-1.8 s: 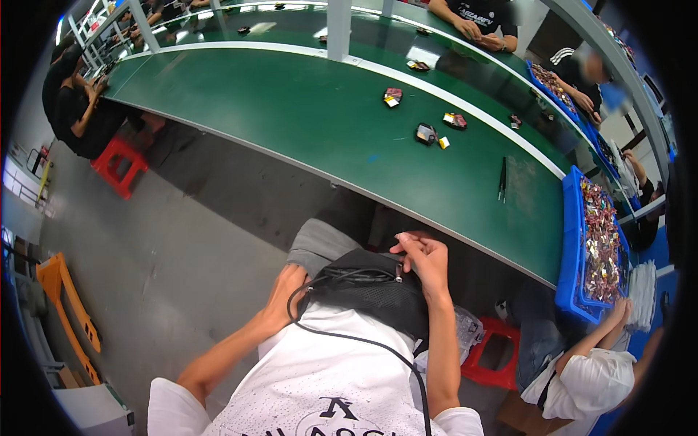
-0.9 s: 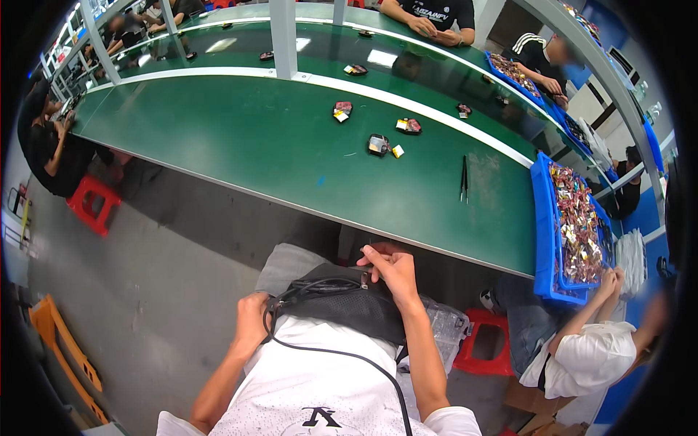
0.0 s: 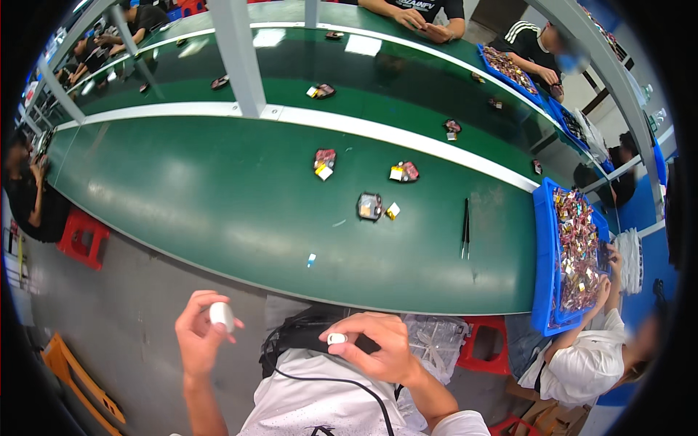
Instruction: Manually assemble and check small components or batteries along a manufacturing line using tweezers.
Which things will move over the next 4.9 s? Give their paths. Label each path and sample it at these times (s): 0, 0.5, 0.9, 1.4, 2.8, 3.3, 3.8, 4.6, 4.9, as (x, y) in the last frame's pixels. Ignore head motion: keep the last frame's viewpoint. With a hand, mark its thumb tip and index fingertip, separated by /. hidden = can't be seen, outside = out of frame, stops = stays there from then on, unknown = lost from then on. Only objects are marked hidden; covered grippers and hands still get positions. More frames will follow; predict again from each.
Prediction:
white earbud charging case: (221, 316) (371, 262) (377, 260) (384, 267) (362, 244) (360, 244) (316, 260) (269, 349) hidden
white earbud: (336, 339) (393, 251) (414, 237) (415, 234) (377, 253) (370, 249) hidden hidden hidden
left hand: (230, 323)/(228, 302) (368, 261)/(379, 250) (370, 270)/(382, 243) (374, 288)/(386, 243) (339, 249)/(360, 231) (338, 249)/(353, 227) (314, 272)/(317, 240) (266, 351)/(273, 339) (275, 341)/(278, 328)
right hand: (332, 342)/(334, 333) (388, 255)/(394, 240) (409, 242)/(410, 229) (412, 234)/(411, 226) (366, 259)/(370, 234) (378, 246)/(374, 231) (357, 264)/(349, 248) (279, 315)/(299, 319) (282, 321)/(297, 320)

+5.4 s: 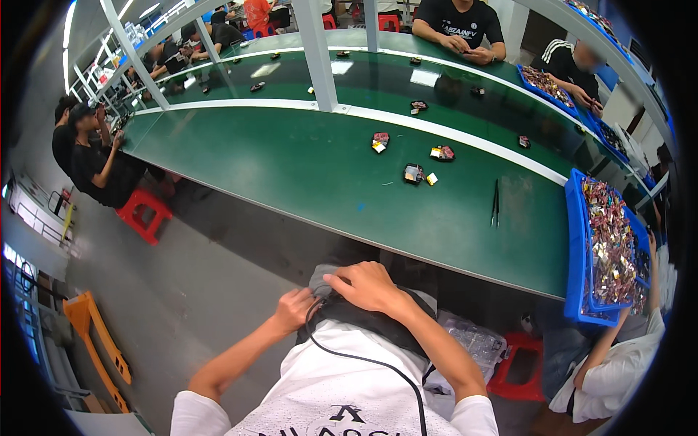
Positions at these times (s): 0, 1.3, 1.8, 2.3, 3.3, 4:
black electronic module with battery: (345, 92) (345, 92) (345, 92) (354, 118) (377, 190) (385, 188)
black electronic module with battery: (418, 107) (418, 107) (418, 107) (418, 107) (418, 107) (361, 99)
left hand: (316, 305)/(317, 299) (311, 297)/(323, 286) (279, 103)/(279, 108) (280, 90)/(272, 96) (383, 183)/(379, 175) (363, 104)/(366, 96)
right hand: (328, 277)/(341, 285) (328, 294)/(330, 282) (453, 219)/(444, 217) (501, 216)/(494, 218) (490, 219)/(505, 210) (491, 218)/(502, 219)

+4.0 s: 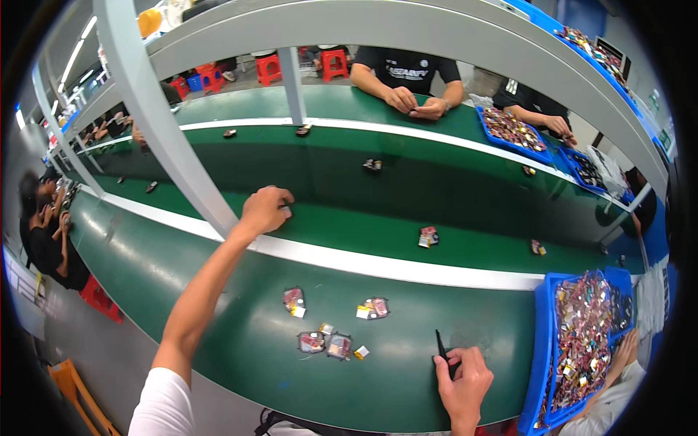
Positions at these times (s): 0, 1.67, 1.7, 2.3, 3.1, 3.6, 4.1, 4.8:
black tweezers: (444, 353) (393, 331) (393, 331) (388, 329) (385, 327) (380, 340) (376, 340) (370, 341)
black electronic module with battery: (284, 207) (337, 325) (338, 325) (337, 325) (341, 324) (339, 321) (337, 317) (334, 316)
left hand: (286, 215)/(289, 201) (336, 323)/(336, 316) (336, 323)/(336, 316) (335, 325)/(336, 316) (337, 322)/(351, 310) (334, 318)/(350, 308) stops
right hand: (438, 360)/(451, 363) (374, 335)/(386, 326) (374, 335)/(386, 326) (368, 333)/(381, 325) (369, 335)/(380, 327) (358, 342)/(372, 336) (357, 340)/(368, 336) (351, 344)/(361, 335)

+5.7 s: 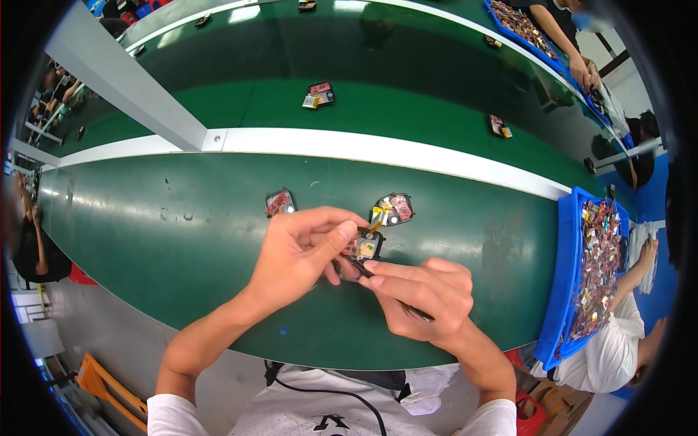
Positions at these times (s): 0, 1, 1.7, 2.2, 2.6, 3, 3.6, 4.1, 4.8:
black tweezers: (393, 290) (385, 291) (425, 277) (417, 261) (412, 260) (432, 236) (416, 249) (412, 243) (412, 241)
black electronic module with battery: (363, 244) (356, 249) (363, 175) (250, 43) (224, 55) stops
black electronic module with battery: (320, 95) (320, 95) (320, 95) (320, 95) (258, 92) (332, 211) (353, 241) stops
left hand: (355, 230)/(363, 226) (353, 239)/(356, 229) (350, 176)/(353, 164) (259, 59)/(251, 56) (254, 87)/(250, 86) (316, 197)/(328, 188) (339, 234)/(351, 226) (349, 243)/(355, 223) (343, 241)/(348, 219)
right hand: (382, 283)/(377, 278) (370, 282)/(372, 282) (400, 261)/(418, 263) (398, 247)/(411, 248) (393, 250)/(407, 248) (407, 247)/(420, 230) (386, 256)/(400, 242) stops

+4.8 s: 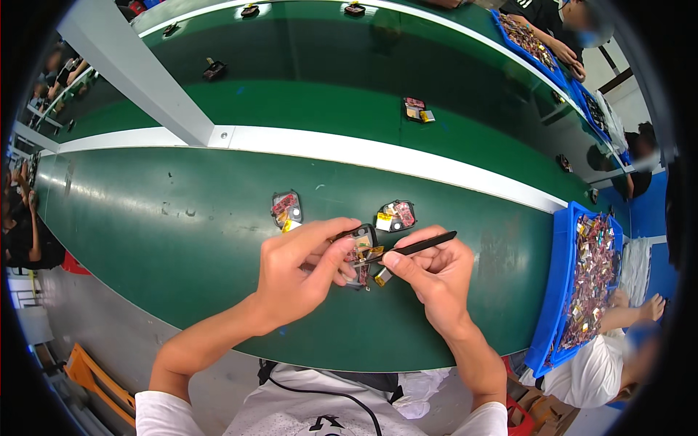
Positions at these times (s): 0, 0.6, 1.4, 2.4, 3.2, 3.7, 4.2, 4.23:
black tweezers: (412, 247) (424, 257) (412, 250) (415, 274) (406, 275) (389, 297) (425, 268) (421, 267)
black electronic module with battery: (361, 243) (353, 240) (355, 245) (351, 245) (345, 238) (344, 239) (317, 115) (297, 96)
left hand: (346, 244)/(352, 223) (341, 238)/(348, 219) (348, 248)/(360, 228) (348, 242)/(366, 232) (347, 247)/(360, 226) (347, 250)/(359, 231) (301, 107)/(305, 100) (290, 97)/(293, 93)
right hand: (388, 256)/(399, 245) (396, 260)/(412, 247) (388, 258)/(401, 246) (383, 271)/(397, 270) (375, 274)/(388, 268) (373, 285)/(373, 285) (396, 258)/(413, 253) (393, 259)/(410, 254)

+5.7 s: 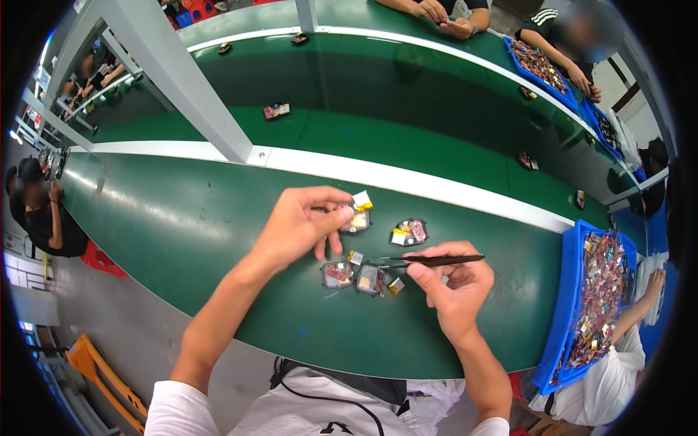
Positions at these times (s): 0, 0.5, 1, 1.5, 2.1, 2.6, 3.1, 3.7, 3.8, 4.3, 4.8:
black tweezers: (434, 261) (427, 264) (427, 260) (426, 256) (430, 276) (430, 280) (426, 274) (418, 295) (413, 297) (411, 289) (470, 249)
black electronic module with battery: (354, 218) (377, 249) (377, 250) (379, 248) (386, 253) (383, 252) (377, 253) (373, 252) (376, 254) (384, 248) (337, 110)
left hand: (350, 211)/(351, 205) (373, 249)/(375, 243) (377, 253)/(379, 243) (379, 257)/(382, 239) (377, 251)/(386, 245) (379, 253)/(386, 243) (374, 255)/(382, 241) (376, 259)/(381, 245) (379, 263)/(381, 246) (377, 249)/(380, 236) (349, 107)/(338, 97)
right hand: (411, 266)/(425, 254) (406, 265)/(419, 255) (405, 265)/(417, 256) (408, 261)/(416, 252) (405, 276)/(419, 271) (402, 276)/(417, 275) (402, 274)/(415, 267) (395, 287)/(401, 283) (396, 290)/(397, 285) (397, 284)/(399, 278) (443, 242)/(461, 235)

